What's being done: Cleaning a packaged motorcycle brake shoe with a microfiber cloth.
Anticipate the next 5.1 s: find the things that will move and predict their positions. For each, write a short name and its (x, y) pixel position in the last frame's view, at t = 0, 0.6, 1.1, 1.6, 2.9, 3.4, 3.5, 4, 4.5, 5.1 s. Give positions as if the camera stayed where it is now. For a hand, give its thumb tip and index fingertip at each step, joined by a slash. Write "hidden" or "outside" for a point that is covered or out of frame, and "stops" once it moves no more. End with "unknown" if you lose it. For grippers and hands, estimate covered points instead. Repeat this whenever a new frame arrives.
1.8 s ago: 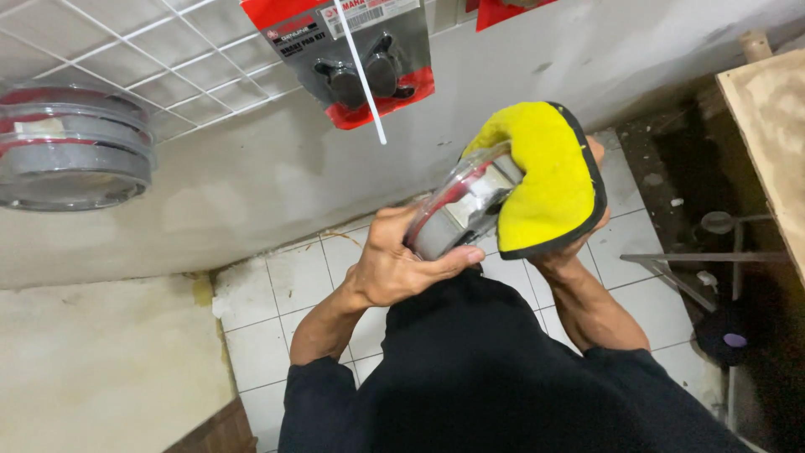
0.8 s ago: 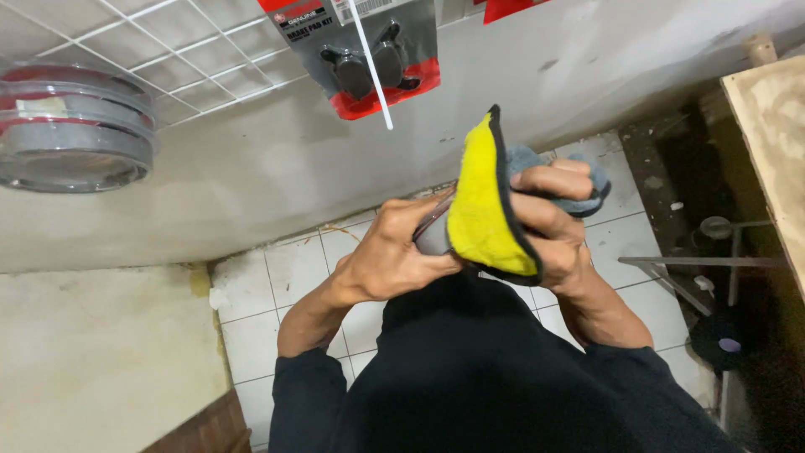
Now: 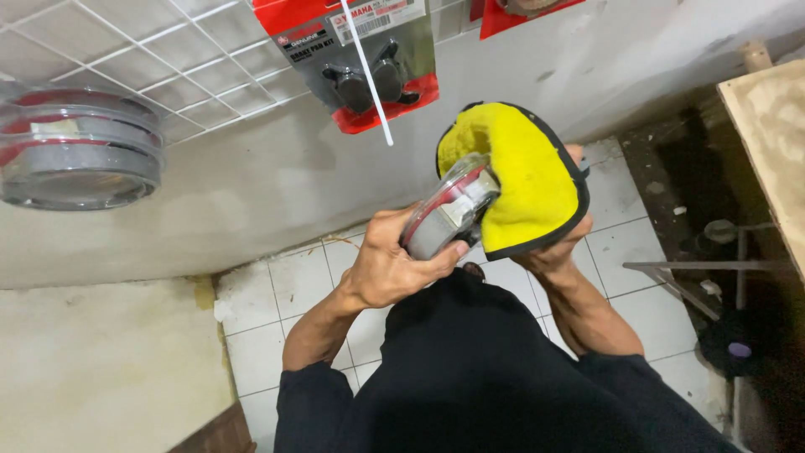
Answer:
brake shoe in round clear package: (454, 208) (453, 214) (445, 196) (455, 197) (462, 214) (454, 228) (457, 221) (436, 241) (437, 237) (436, 233)
yellow and gray microfiber cloth: (527, 177) (522, 192) (524, 186) (534, 198) (556, 195) (526, 188) (540, 180) (493, 208) (497, 209) (502, 210)
left hand: (468, 249)/(464, 211) (467, 249)/(474, 196) (449, 238)/(447, 215) (461, 235)/(452, 206) (431, 301)/(446, 227) (466, 265)/(447, 260) (460, 267)/(445, 263) (463, 268)/(446, 261) (454, 267)/(461, 232) (441, 271)/(448, 242)
right hand: (500, 216)/(534, 210) (467, 235)/(485, 229) (484, 210)/(514, 183) (507, 213)/(521, 191) (508, 208)/(534, 173) (498, 216)/(522, 191) (510, 210)/(521, 187) (473, 234)/(484, 216) (478, 236)/(482, 222) (481, 243)/(488, 235)

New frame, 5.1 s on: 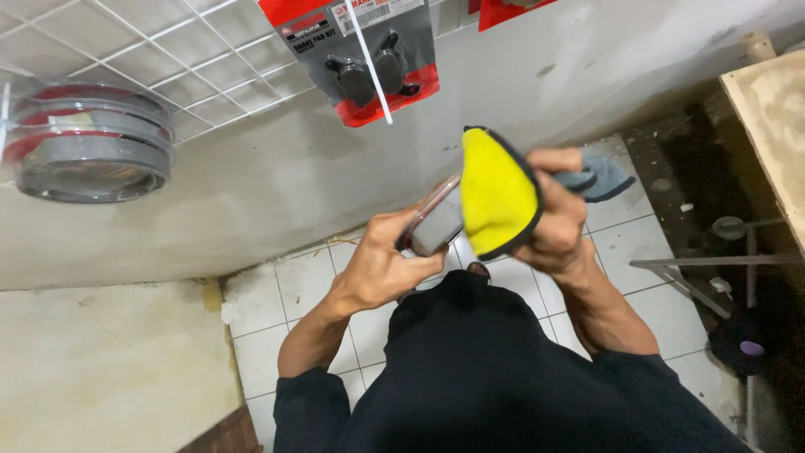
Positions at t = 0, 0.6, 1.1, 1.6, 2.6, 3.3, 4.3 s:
brake shoe in round clear package: (439, 219) (442, 207) (451, 192) (456, 188) (442, 178) (449, 190) (450, 195)
yellow and gray microfiber cloth: (502, 191) (510, 168) (523, 184) (536, 181) (540, 201) (508, 173) (515, 156)
left hand: (445, 257)/(450, 227) (439, 252)/(446, 221) (443, 238)/(437, 233) (449, 239)/(435, 240) (445, 216)/(434, 199) (445, 259)/(443, 207) (466, 243)/(448, 230)
right hand: (482, 222)/(489, 218) (483, 199)/(486, 192) (497, 197)/(495, 208) (505, 198)/(506, 208) (522, 210)/(515, 201) (482, 231)/(465, 186) (493, 169)/(497, 159)

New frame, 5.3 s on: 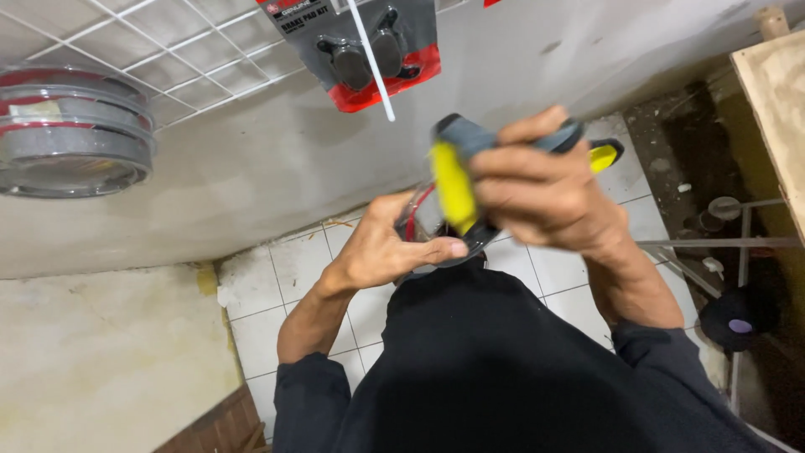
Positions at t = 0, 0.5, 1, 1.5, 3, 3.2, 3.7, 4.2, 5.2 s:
brake shoe in round clear package: (434, 219) (443, 221) (433, 192) (398, 205) (444, 200) (445, 222) (463, 221) (472, 207) (471, 260)
yellow and gray microfiber cloth: (465, 170) (470, 171) (479, 144) (488, 164) (498, 152) (472, 153) (493, 162) (530, 164) (449, 197)
left hand: (465, 250)/(448, 231) (455, 260)/(449, 233) (450, 232)/(435, 217) (456, 240)/(442, 216) (455, 255)/(443, 232) (454, 262)/(443, 241) (470, 258)/(460, 241) (474, 247)/(464, 231) (463, 264)/(465, 200)
right hand: (473, 196)/(473, 196) (483, 198)/(476, 195) (482, 173)/(492, 130) (452, 243)/(427, 197) (498, 180)/(507, 135) (501, 176)/(494, 131) (515, 178)/(520, 156) (548, 178)/(544, 156) (469, 218)/(473, 169)

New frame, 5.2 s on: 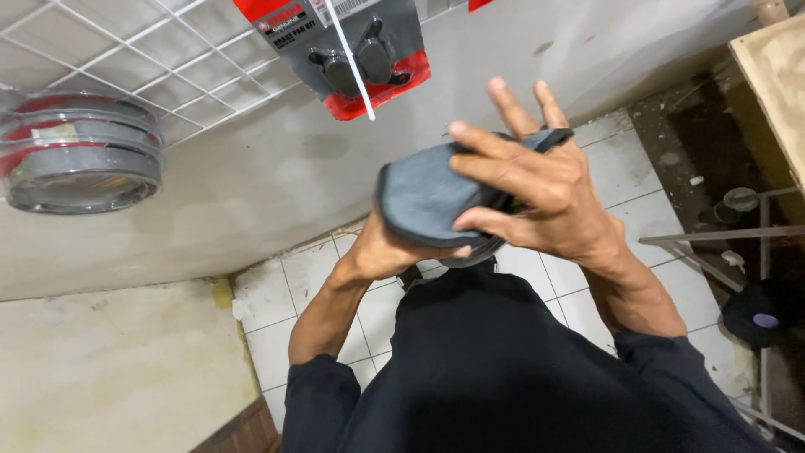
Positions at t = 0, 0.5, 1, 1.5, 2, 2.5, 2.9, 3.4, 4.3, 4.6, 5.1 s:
brake shoe in round clear package: (463, 253) (464, 265) (444, 235) (436, 214) (456, 188) (444, 209) (443, 222) (433, 234) (422, 181) (396, 175) (401, 182)
yellow and gray microfiber cloth: (438, 193) (445, 178) (468, 177) (492, 171) (510, 146) (505, 147) (483, 179) (485, 205) (497, 181) (467, 173) (463, 190)
left hand: (455, 257)/(454, 195) (449, 248)/(451, 208) (458, 263)/(448, 238) (445, 248)/(433, 234) (480, 260)/(460, 221) (462, 249)/(450, 214) (458, 259)/(443, 248) (456, 266)/(446, 239) (415, 237)/(404, 180) (410, 241)/(405, 192) (411, 241)/(403, 196)
right hand: (458, 212)/(458, 164) (447, 238)/(458, 153) (502, 197)/(474, 172) (494, 175)/(473, 152) (493, 176)/(482, 197) (499, 184)/(483, 190) (480, 208)/(462, 180) (504, 236)/(466, 188) (468, 245)/(462, 203) (430, 272)/(400, 226) (460, 245)/(462, 173)

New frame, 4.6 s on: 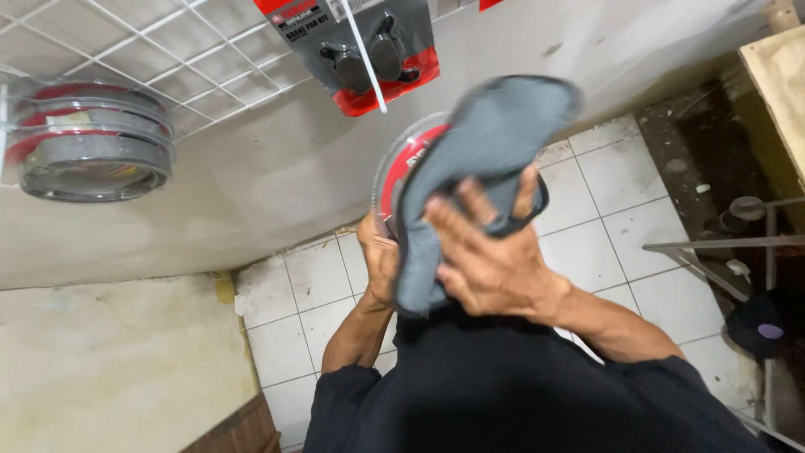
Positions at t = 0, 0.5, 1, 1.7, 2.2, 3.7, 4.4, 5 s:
brake shoe in round clear package: (407, 170) (413, 176) (426, 173) (361, 192) (324, 174) (428, 202) (428, 214) (420, 200)
yellow and gray microfiber cloth: (478, 170) (473, 188) (487, 164) (424, 208) (399, 190) (467, 210) (473, 197) (476, 189)
left hand: (420, 235)/(416, 186) (421, 234)/(414, 190) (429, 228)/(420, 209) (352, 226)/(356, 178) (297, 230)/(332, 210) (412, 211)/(430, 238) (400, 205)/(428, 216) (388, 204)/(408, 230)
right hand: (438, 267)/(410, 222) (468, 241)/(472, 171) (474, 223)/(473, 166) (459, 264)/(436, 230) (355, 294)/(347, 244) (476, 254)/(464, 208) (490, 241)/(476, 190) (476, 228)/(466, 178)

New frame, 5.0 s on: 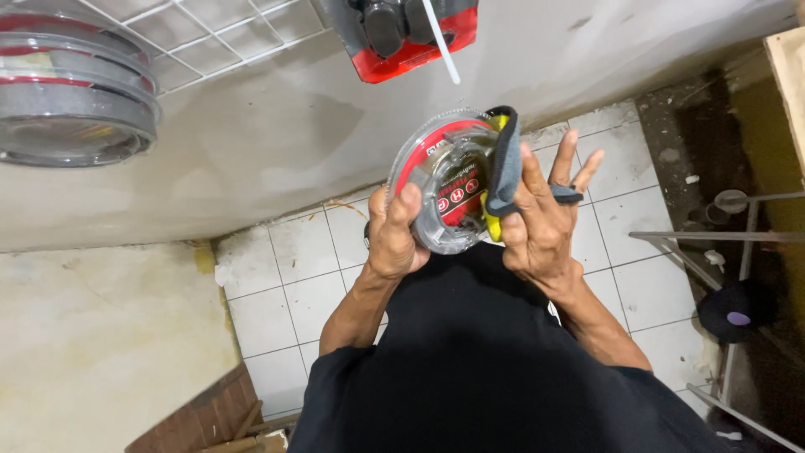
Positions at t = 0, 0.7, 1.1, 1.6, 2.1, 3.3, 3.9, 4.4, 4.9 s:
brake shoe in round clear package: (449, 181) (451, 182) (427, 170) (422, 147) (437, 168) (418, 140) (355, 156) (275, 146) (207, 144)
yellow and gray microfiber cloth: (504, 170) (495, 163) (471, 167) (473, 164) (493, 151) (452, 183) (416, 139) (321, 158) (270, 131)
left hand: (414, 185)/(433, 213) (424, 182)/(439, 210) (424, 191)/(451, 175) (382, 156)/(415, 160) (408, 166)/(426, 197) (393, 181)/(408, 204) (335, 167)/(362, 189) (243, 174)/(276, 205) (182, 176)/(206, 211)
right hand: (502, 212)/(494, 158) (510, 201)/(497, 150) (476, 228)/(455, 177) (482, 232)/(464, 184) (482, 204)/(474, 153) (454, 234)/(430, 187) (415, 203)/(397, 148) (326, 215)/(311, 167) (285, 198)/(258, 144)

